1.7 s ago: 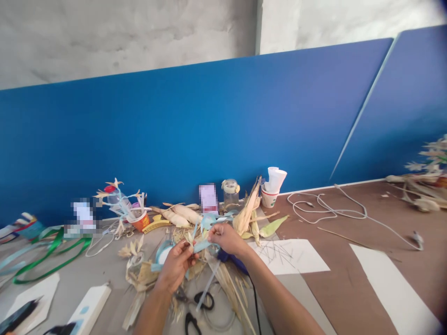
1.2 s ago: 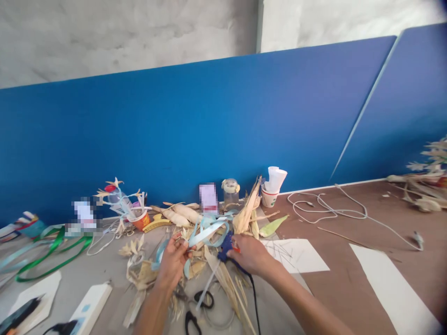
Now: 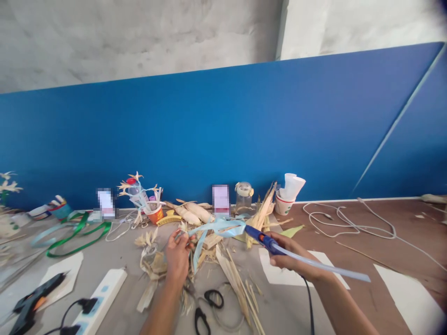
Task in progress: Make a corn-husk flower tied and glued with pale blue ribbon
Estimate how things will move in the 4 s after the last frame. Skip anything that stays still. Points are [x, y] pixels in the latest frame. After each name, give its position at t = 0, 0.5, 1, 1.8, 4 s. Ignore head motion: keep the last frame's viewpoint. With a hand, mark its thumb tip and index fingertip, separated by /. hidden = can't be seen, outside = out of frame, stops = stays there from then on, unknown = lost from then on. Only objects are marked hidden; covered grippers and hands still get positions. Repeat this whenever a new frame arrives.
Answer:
blue hot glue gun: [265, 241] [268, 229] [224, 248] [220, 250] [250, 263]
left hand: [189, 232]/[181, 230] [192, 232]/[185, 229] [196, 233]/[188, 229] [197, 234]/[190, 232] unknown
right hand: [269, 258]/[263, 243] [266, 238]/[256, 238] [225, 260]/[221, 259] [220, 262]/[213, 244] [218, 236]/[211, 230]

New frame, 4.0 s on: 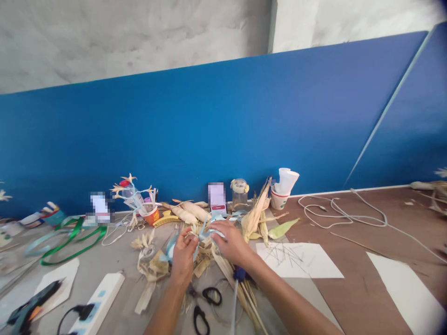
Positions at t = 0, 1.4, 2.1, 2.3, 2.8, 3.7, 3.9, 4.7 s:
small corn-husk flower: hidden [193, 233] [192, 232] [192, 232] [191, 233] [188, 237] [190, 232] [178, 228]
right hand: [214, 234]/[207, 230] [205, 240]/[203, 244] [204, 241]/[201, 245] [204, 240]/[201, 243] [203, 241]/[198, 243] [201, 245]/[196, 247] [203, 240]/[197, 242] [225, 212]/[219, 211]

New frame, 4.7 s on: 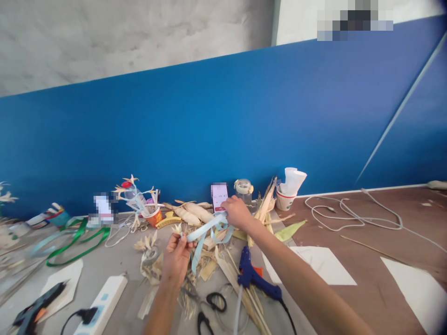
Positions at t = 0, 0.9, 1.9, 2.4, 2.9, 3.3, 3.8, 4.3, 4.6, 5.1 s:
small corn-husk flower: [180, 231] [191, 232] [197, 235] [196, 235] [195, 235] [194, 235] [192, 236] [193, 234] [193, 233] [197, 235]
pale blue ribbon: [211, 227] [214, 222] [219, 224] stops
left hand: [188, 236]/[184, 237] [197, 237]/[193, 239] [201, 240]/[197, 240] [202, 240]/[199, 240] [203, 241]/[199, 243] [202, 243]/[199, 243] [201, 240]/[197, 243] [199, 240]/[196, 240] [199, 240]/[199, 236] [200, 239]/[199, 240]
right hand: [228, 214]/[222, 212] [208, 224]/[201, 219] [205, 242]/[202, 243] [206, 245]/[203, 244] [205, 247]/[202, 247] [205, 250]/[202, 248] [202, 250]/[199, 247] [200, 246]/[197, 247] [202, 245]/[200, 246] [202, 241]/[204, 246]

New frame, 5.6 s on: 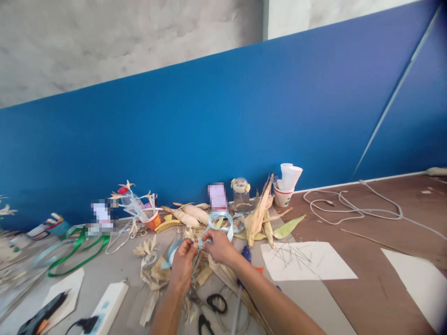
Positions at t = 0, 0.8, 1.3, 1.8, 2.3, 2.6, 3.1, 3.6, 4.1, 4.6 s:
right hand: [206, 245]/[201, 243] [199, 246]/[197, 249] [199, 251]/[195, 249] [200, 252]/[195, 251] [201, 250]/[198, 249] [201, 251]/[198, 251] [201, 245]/[200, 246] [200, 245]/[199, 247] [202, 244]/[201, 246] [200, 244]/[203, 248]

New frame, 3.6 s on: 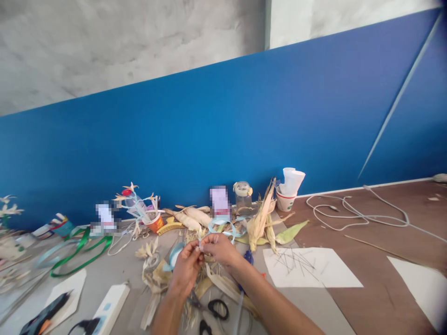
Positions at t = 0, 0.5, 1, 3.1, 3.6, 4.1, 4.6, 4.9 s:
pale blue ribbon: [222, 228] [221, 228] [218, 230] [219, 235] [209, 242] [207, 238] stops
left hand: [202, 247]/[200, 244] [201, 244]/[200, 248] [197, 244]/[197, 246] [192, 248]/[196, 253] [197, 246]/[194, 248] [201, 247]/[198, 246] stops
right hand: [202, 248]/[201, 250] [204, 247]/[203, 249] [202, 247]/[205, 251] [151, 231]/[150, 232] [188, 207]/[181, 208] [210, 226]/[204, 227] [213, 227]/[207, 227] [216, 228]/[210, 228]

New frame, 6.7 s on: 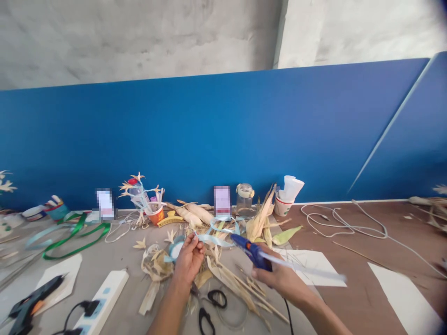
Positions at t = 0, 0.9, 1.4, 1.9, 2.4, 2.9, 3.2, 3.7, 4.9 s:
blue hot glue gun: [254, 252] [223, 244] [223, 245] [222, 245] stops
right hand: [253, 270]/[248, 259] [221, 255]/[214, 244] [221, 256]/[213, 250] [222, 257]/[215, 244] [221, 259]/[214, 248] [221, 258]/[213, 248] [220, 258]/[211, 247] [219, 258]/[211, 244] [222, 258]/[215, 250]

